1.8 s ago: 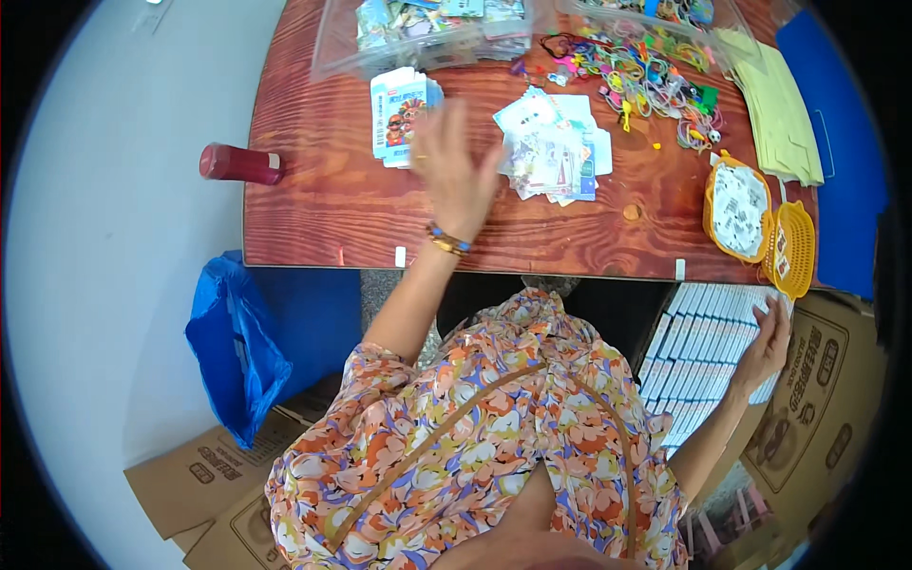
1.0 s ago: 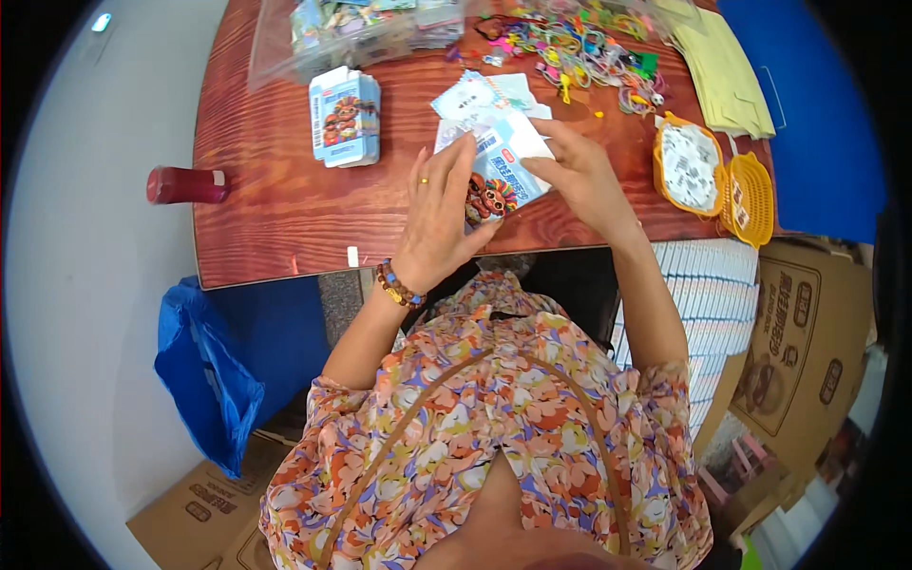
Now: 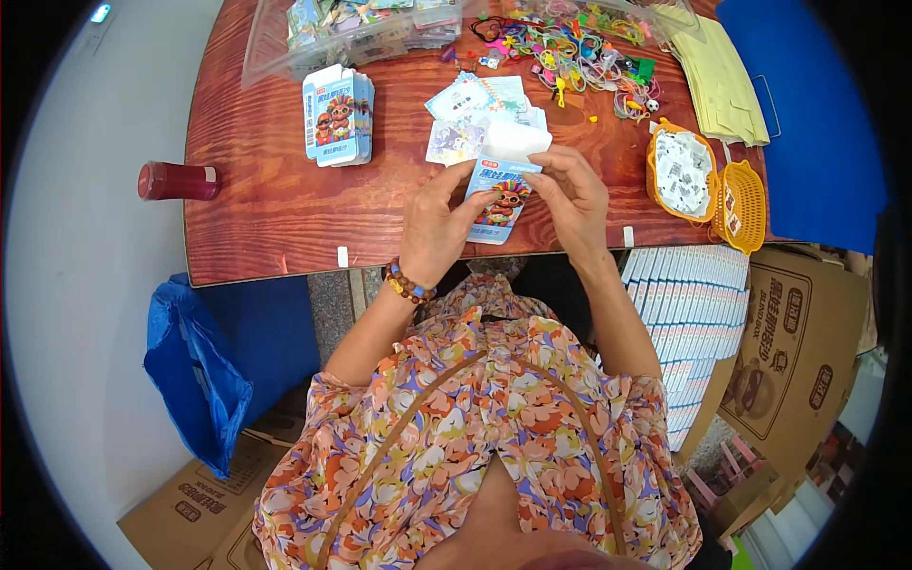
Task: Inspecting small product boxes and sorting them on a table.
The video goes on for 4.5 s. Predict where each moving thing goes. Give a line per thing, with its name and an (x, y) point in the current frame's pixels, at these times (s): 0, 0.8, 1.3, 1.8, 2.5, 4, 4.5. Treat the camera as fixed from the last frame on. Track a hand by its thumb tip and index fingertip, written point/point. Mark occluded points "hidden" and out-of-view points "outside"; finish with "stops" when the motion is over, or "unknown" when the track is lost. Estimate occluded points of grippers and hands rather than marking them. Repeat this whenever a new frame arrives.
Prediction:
blue cartoon product box: (500, 192) (511, 216) (514, 233) (511, 234) (507, 243) (424, 175) (433, 182)
pale purple printed card: (455, 140) (455, 140) (455, 140) (455, 140) (455, 140) (455, 140) (473, 144)
left hand: (494, 202)/(475, 160) (501, 220)/(494, 172) (510, 233)/(491, 173) (510, 235)/(495, 170) (505, 232)/(502, 188) (461, 209)/(401, 156) (446, 214)/(406, 162)
right hand: (532, 180)/(529, 160) (546, 166)/(533, 163) (543, 186)/(529, 177) (543, 209)/(528, 187) (533, 213)/(522, 190) (465, 174)/(468, 157) (491, 135)/(508, 116)

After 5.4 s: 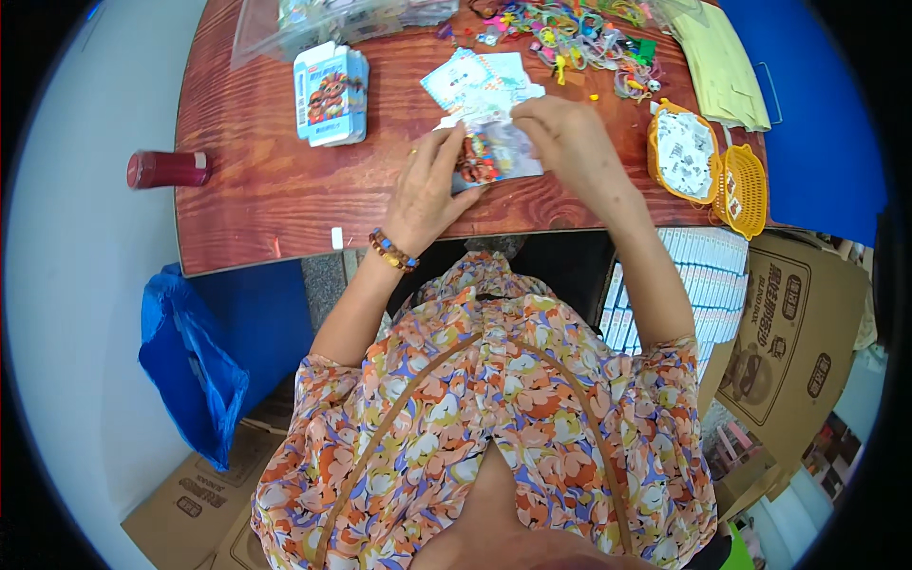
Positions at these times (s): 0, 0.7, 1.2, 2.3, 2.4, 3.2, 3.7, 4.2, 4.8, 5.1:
blue cartoon product box: (477, 157) (467, 130) (468, 129) (461, 132) (452, 134) (413, 132) (454, 129) (477, 150) (531, 159) (532, 166)
left hand: (473, 189)/(460, 125) (471, 160)/(439, 111) (472, 159)/(439, 106) (467, 158)/(430, 113) (459, 162)/(423, 115) (423, 148)/(397, 112) (472, 142)/(455, 98) (500, 167)/(489, 112) (529, 195)/(517, 130) (531, 199)/(521, 135)
right hand: (517, 128)/(511, 120) (531, 81)/(530, 67) (577, 32)/(578, 29) (493, 43)/(499, 37) (488, 44)/(499, 37) (453, 54)/(454, 52) (486, 121)/(489, 122) (530, 157)/(526, 141) (661, 146)/(671, 145) (670, 149)/(673, 151)

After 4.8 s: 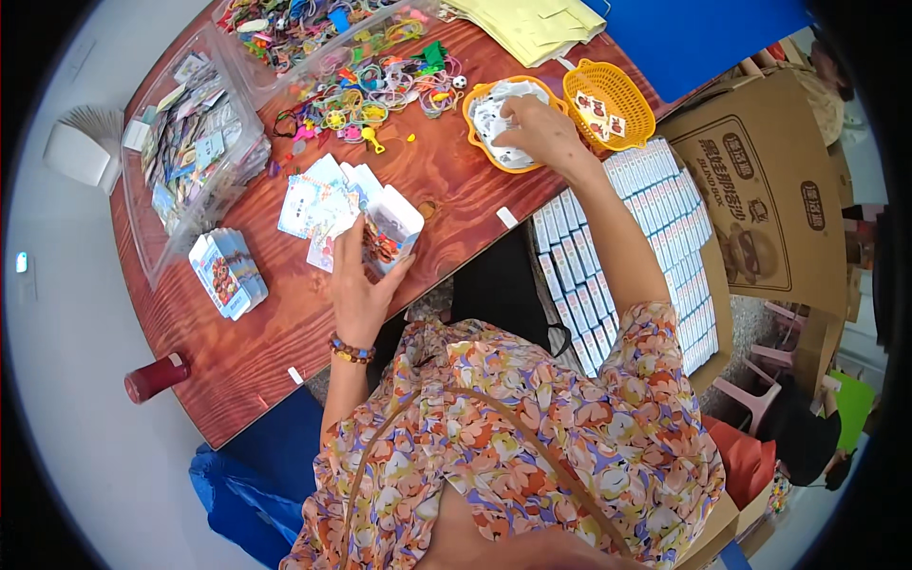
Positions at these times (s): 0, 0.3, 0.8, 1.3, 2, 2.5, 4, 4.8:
blue cartoon product box: (388, 231) (392, 236) (395, 237) (398, 235) (403, 235) (452, 195) (414, 220) (404, 221)
small white sachet: hidden hidden hidden (520, 115) (516, 115) (473, 169) hidden hidden
small red and white sticker: hidden hidden hidden hidden hidden (587, 117) (594, 104) (393, 205)
left hand: (405, 260)/(360, 216) (409, 262)/(366, 218) (411, 263)/(369, 217) (414, 262)/(373, 214) (421, 262)/(378, 215) (456, 229)/(418, 178) (433, 245)/(390, 199) (430, 241)/(380, 200)
right hand: (503, 127)/(514, 117) (514, 122)/(520, 120) (516, 126)/(520, 121) (520, 123)/(521, 118) (510, 112)/(514, 112) (481, 164)/(474, 159) (597, 96)/(601, 97) (427, 198)/(424, 190)

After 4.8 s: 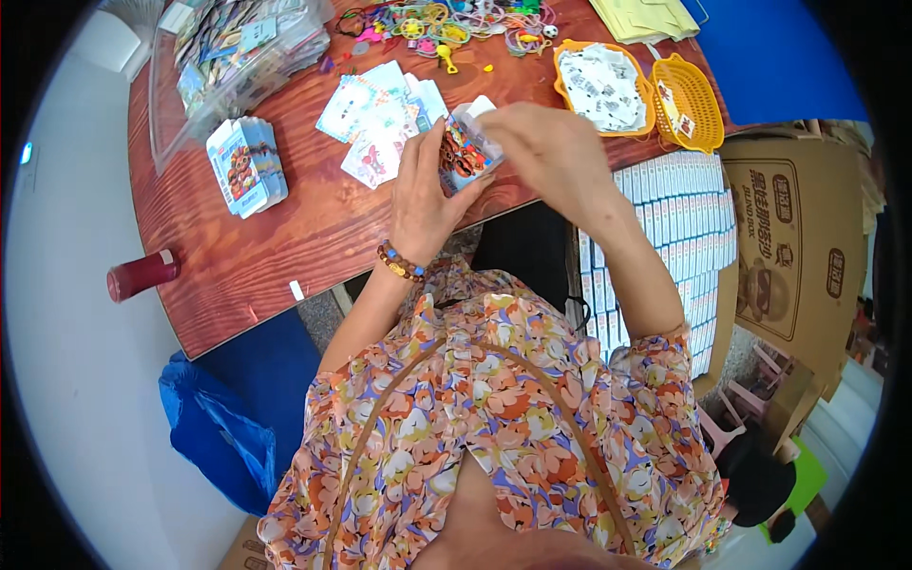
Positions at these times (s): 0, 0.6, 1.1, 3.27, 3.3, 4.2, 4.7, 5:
blue cartoon product box: (466, 148) (468, 148) (461, 183) (468, 211) (469, 209) (722, 264) hidden hidden
left hand: (486, 178)/(448, 120) (467, 166)/(435, 119) (449, 182)/(444, 148) (465, 196)/(455, 159) (465, 196)/(456, 159) (505, 238)/(514, 195) (352, 186)/(337, 148) (266, 164)/(208, 162)
right hand: (504, 130)/(502, 121) (493, 152)/(488, 124) (488, 162)/(479, 146) (489, 194)/(472, 171) (491, 193)/(474, 168) (718, 271)/(722, 266) (690, 295)/(693, 279) (716, 280)/(724, 274)

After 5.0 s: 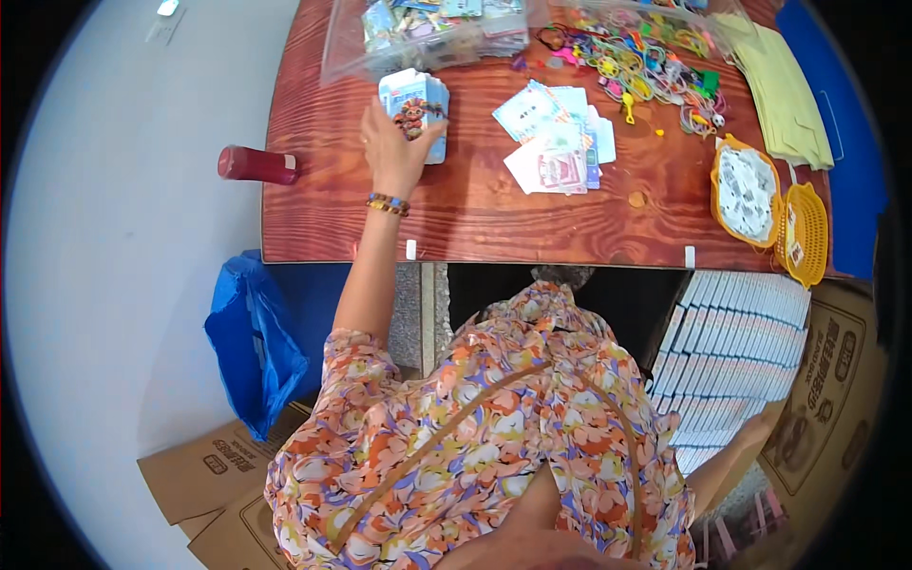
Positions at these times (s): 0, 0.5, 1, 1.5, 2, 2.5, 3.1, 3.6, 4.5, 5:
blue cartoon product box: (409, 114) (442, 120) (565, 179) (569, 200) (574, 218) (581, 230) (584, 245) (583, 243) (593, 251) (592, 257)
left hand: (430, 123)/(375, 98) (459, 151)/(401, 99) (566, 225)/(533, 141) (576, 212)/(550, 160) (562, 220)/(562, 169) (572, 231)/(572, 186) (577, 243)/(565, 180) (580, 243)/(581, 180) (589, 247)/(597, 191) (589, 247)/(594, 207)
right hand: (765, 411)/(774, 408) (762, 250)/(768, 224) (594, 174)/(589, 139) (595, 192)/(604, 165) (600, 200)/(596, 188) (618, 179)/(609, 167) (616, 211)/(605, 198) (619, 227)/(607, 202) (624, 232)/(616, 201) (623, 229)/(615, 202)

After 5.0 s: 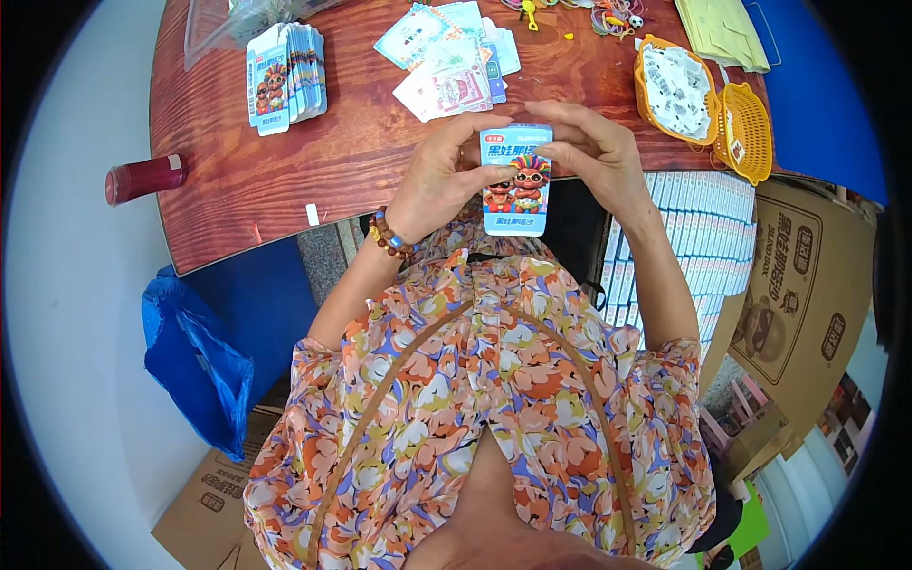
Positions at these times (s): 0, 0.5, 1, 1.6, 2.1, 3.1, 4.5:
blue cartoon product box: (516, 181) (509, 187) (431, 139) (407, 125) (454, 109) (476, 110) (526, 117)
pink banknote-style card: (460, 90) (460, 90) (460, 90) (469, 77) (542, 42) (479, 86) hidden
left hand: (510, 171)/(509, 127) (503, 167)/(504, 130) (485, 164)/(403, 82) (432, 156)/(376, 104) (461, 143)/(421, 76) (480, 142)/(454, 69) (520, 153)/(501, 79)
right hand: (546, 146)/(533, 118) (538, 149)/(525, 129) (471, 125)/(456, 121) (496, 68)/(502, 64) (585, 37)/(573, 26) (497, 85)/(499, 72) (686, 77)/(681, 75)

